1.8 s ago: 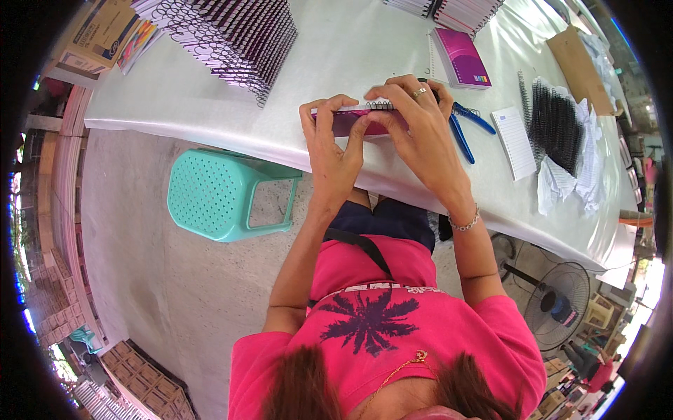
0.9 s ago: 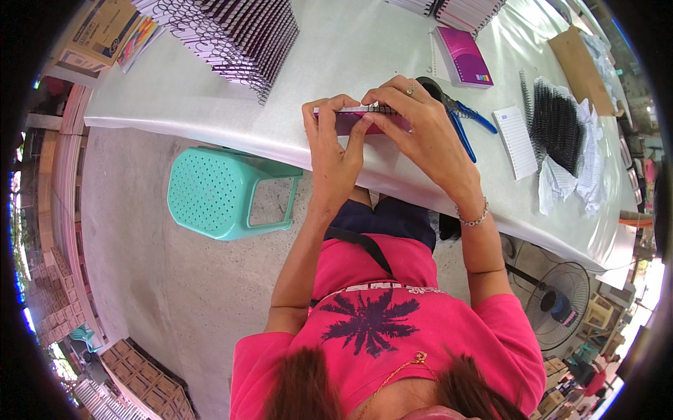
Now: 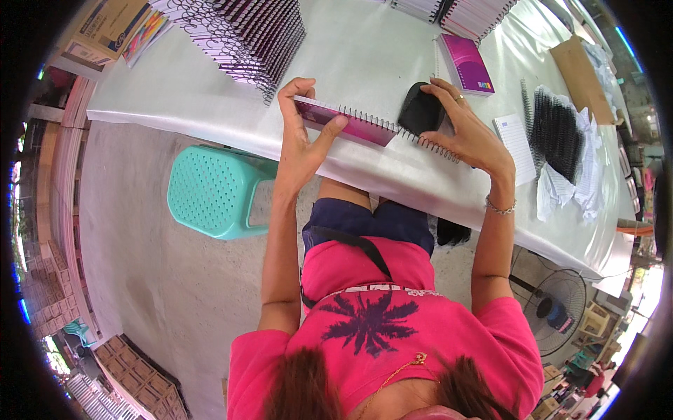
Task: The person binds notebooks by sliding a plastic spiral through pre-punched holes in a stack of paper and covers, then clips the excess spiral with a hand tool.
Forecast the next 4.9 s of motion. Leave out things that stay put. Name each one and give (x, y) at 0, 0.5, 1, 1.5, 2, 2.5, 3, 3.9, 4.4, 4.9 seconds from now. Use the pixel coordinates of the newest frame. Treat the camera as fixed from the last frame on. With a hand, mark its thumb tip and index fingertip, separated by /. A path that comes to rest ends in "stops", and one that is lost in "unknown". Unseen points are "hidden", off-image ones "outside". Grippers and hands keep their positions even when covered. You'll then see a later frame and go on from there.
purple notebook: (347, 123) (350, 124) (350, 123) (352, 126) (353, 129) (359, 133) (362, 114) (370, 110) stops
black rubber pad: (420, 109) (388, 110) (377, 103) (372, 98) (364, 91) (364, 80) (374, 80) stops
blue-handled cutting pliers: (485, 131) (485, 131) (485, 131) (485, 131) (485, 131) (485, 131) (459, 116) (355, 148) stops
black spiral coil: (400, 131) (414, 138) (396, 137) (382, 132) (374, 129) (376, 128) (374, 97) stops
left hand: (345, 120)/(309, 81) (353, 121)/(319, 79) (347, 119)/(320, 90) (347, 122)/(323, 91) (346, 125)/(325, 84) (350, 124)/(333, 81) (346, 108)/(333, 94) (329, 117)/(333, 104) (329, 122)/(335, 102) (327, 125)/(334, 105)
right hand: (424, 136)/(427, 88) (406, 127)/(385, 106) (374, 120)/(374, 111) (373, 121)/(368, 109) (362, 113)/(363, 104) (365, 95)/(360, 93) (437, 117)/(457, 95) (350, 168)/(364, 127) (349, 168)/(365, 128) (348, 171)/(362, 133)

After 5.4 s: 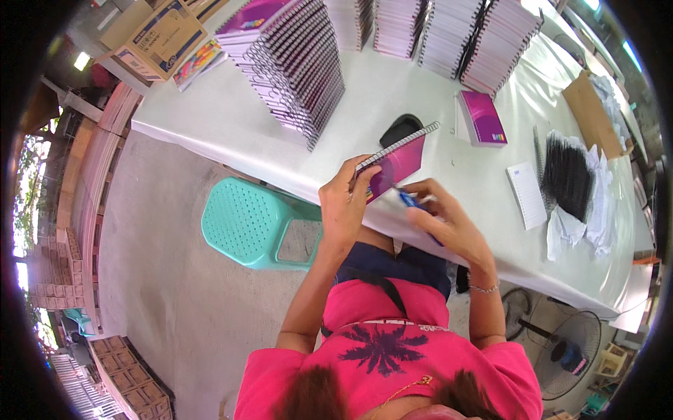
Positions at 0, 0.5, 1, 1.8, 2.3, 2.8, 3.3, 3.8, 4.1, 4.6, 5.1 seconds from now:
purple notebook: (391, 166) outside (263, 12) (268, 5) stops
purple notebook: (484, 118) (484, 118) (484, 118) (491, 110) (484, 116) (459, 143) (404, 174) stops
blue-handled cutting pliers: (412, 204) (473, 174) (477, 176) (486, 177) stops
black spiral coil: (397, 145) (349, 76) (288, 10) (294, 11) (294, 11) (294, 11) (294, 11) (294, 11) (294, 11) hidden hidden
black spiral coil: hidden hidden hidden hidden hidden hidden hidden (583, 189) (591, 190) (564, 175) (468, 187)
left hand: (368, 170)/(366, 157) outside outside (450, 111)/(460, 100) (471, 133)/(469, 116) (445, 142)/(449, 128) (411, 189)/(401, 165) (421, 189)/(404, 170) (424, 188)/(405, 171) (428, 189)/(412, 173) (430, 187)/(414, 173)
right hand: (413, 207)/(411, 194) (466, 186)/(475, 164) (474, 177)/(479, 163) (494, 118)/(504, 116) (496, 122)/(504, 122) (576, 172)/(582, 170) (577, 209)/(582, 212) (581, 208)/(582, 211) (592, 202)/(593, 205) (600, 170)/(594, 155) (450, 186)/(451, 174)

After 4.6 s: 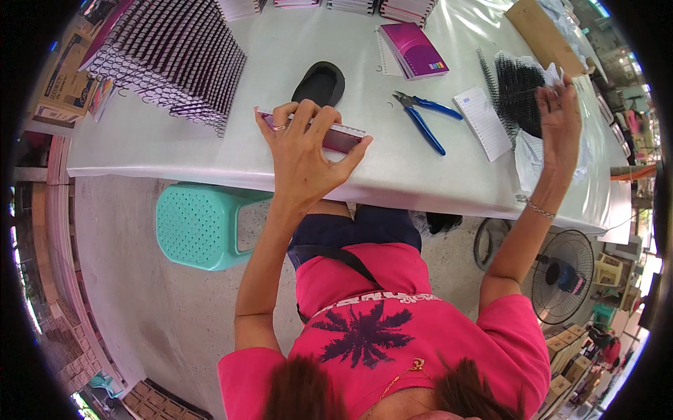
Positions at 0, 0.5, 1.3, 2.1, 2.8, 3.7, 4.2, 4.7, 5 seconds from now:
purple notebook: (319, 131) (318, 131) (319, 129) (293, 133) (289, 127) (294, 135) (292, 138) (310, 145) (309, 143)
black rubber pad: (320, 85) (320, 85) (320, 85) (321, 89) (350, 113) (326, 132) (329, 151) (329, 109) (303, 128)
black spiral coil: (523, 96) (407, 128) (410, 125) (388, 142) (375, 153) (349, 155) (356, 168) (352, 157) (346, 156)
left hand: (360, 141)/(335, 129) (362, 139)/(339, 128) (351, 126)/(327, 105) (319, 136)/(275, 112) (320, 140)/(273, 108) (323, 148)/(283, 113) (324, 152)/(287, 114) (333, 157)/(279, 100) (329, 153)/(282, 95)
right hand: (566, 87)/(555, 71) (384, 132)/(383, 119) (376, 118)/(376, 114) (328, 111)/(326, 86) (366, 127)/(361, 127) (356, 142)/(342, 139) (345, 142)/(338, 132) (341, 111)/(345, 106) (334, 126)/(325, 127)

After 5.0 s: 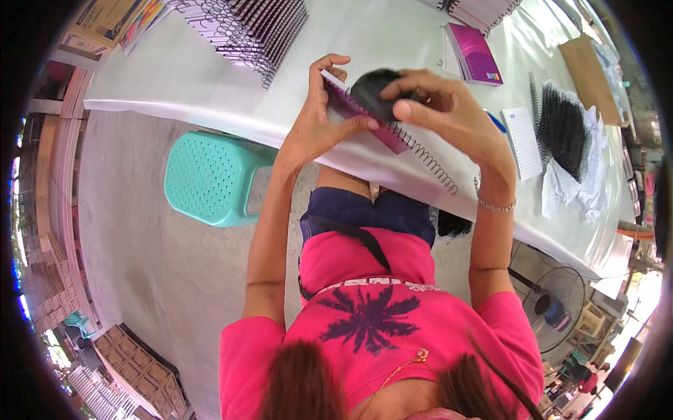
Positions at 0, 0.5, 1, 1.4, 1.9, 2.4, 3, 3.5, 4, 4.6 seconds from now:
purple notebook: (363, 114) (370, 113) (379, 109) (385, 105) (394, 98) (395, 100) hidden outside outside outside
black rubber pad: (381, 94) (381, 81) (391, 74) (398, 70) stops
blue-handled cutting pliers: (492, 120) (492, 120) (492, 120) (476, 114) (370, 136) (388, 165) (478, 108) (486, 111) (496, 112) (496, 112)
black spiral coil: (403, 136) (386, 116) (394, 103) (401, 90) (400, 83) (397, 84) outside outside outside outside
left hand: (378, 130)/(342, 61) (378, 125)/(348, 59) (377, 110)/(349, 61) (359, 91)/(355, 79) (348, 105)/(359, 84) (348, 116)/(361, 92) unknown
right hand: (402, 103)/(387, 102) (394, 92)/(387, 93) (402, 79)/(407, 61) (468, 122)/(485, 100) (364, 153)/(377, 109) (390, 140)/(367, 151) (461, 114)/(468, 96) (463, 115)/(471, 99) (478, 62)/(485, 61) (480, 79)/(482, 66)

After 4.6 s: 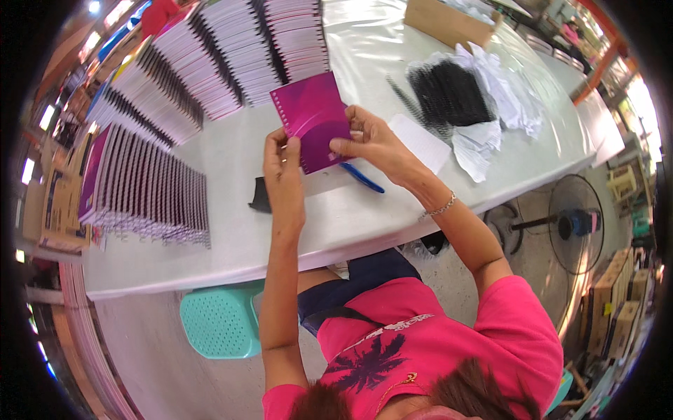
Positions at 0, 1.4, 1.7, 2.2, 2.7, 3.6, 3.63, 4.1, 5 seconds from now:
purple notebook: (313, 121) (277, 212) (275, 212) (274, 211) (275, 210) (274, 213) (274, 213) (277, 212) (281, 213)
black rubber pad: (261, 195) (261, 195) (261, 195) (261, 195) (261, 195) (283, 171) (287, 165) (288, 158) (288, 155)
black spiral coil: hidden (419, 92) (339, 161) (339, 183) (336, 181) (341, 190) (341, 189) (343, 195) (345, 199)
left hand: (294, 137)/(292, 127) (313, 200)/(277, 201) (309, 199)/(277, 197) (308, 200)/(278, 193) (307, 199)/(279, 193) (306, 206)/(309, 192) (307, 206)/(310, 193) (312, 207)/(309, 198) (320, 212)/(309, 202)
right hand: (338, 138)/(337, 124) (432, 72)/(422, 71) (331, 174)/(332, 163) (316, 197)/(314, 186) (316, 190)/(313, 184) (305, 182)/(289, 161) (309, 177)/(294, 157) (294, 178)/(294, 152) (294, 174)/(290, 154)

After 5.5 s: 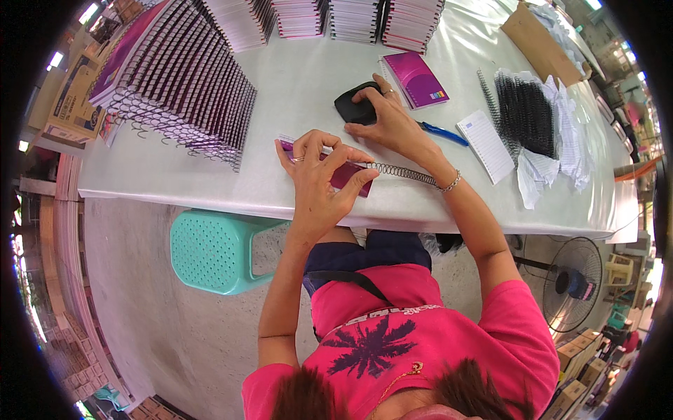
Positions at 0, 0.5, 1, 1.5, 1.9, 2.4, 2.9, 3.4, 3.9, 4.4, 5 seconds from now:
purple notebook: (330, 166) (332, 165) (335, 162) (342, 156) (343, 162) (334, 161) (336, 158) (339, 165) (330, 167) (324, 164) (334, 174)
black rubber pad: (359, 104) (383, 135) (381, 152) (382, 144) (376, 166) (368, 156) (365, 146) (369, 154) (353, 173) (345, 187) (343, 171)
black spiral coil: (406, 173) (405, 171) (406, 180) (400, 168) (395, 193) (381, 179) (389, 171) (395, 185) (385, 197) (368, 203) (362, 189)
left hand: (376, 176)/(366, 164) (366, 174)/(341, 157) (364, 172)/(336, 155) (365, 173)/(340, 151) (359, 174)/(339, 152) (353, 175)/(335, 154) (357, 179)/(335, 154) (353, 174)/(325, 143) (347, 176)/(302, 126) (343, 177)/(311, 129) (355, 184)/(316, 132)
right hand: (348, 130)/(357, 99) (409, 144)/(381, 135) (397, 161)/(383, 152) (401, 153)/(387, 142) (397, 177)/(377, 155) (387, 176)/(371, 153) (378, 167)/(372, 149) (377, 169)/(371, 147) (367, 182)/(354, 158) (373, 206)/(347, 176) (358, 180)/(343, 157)

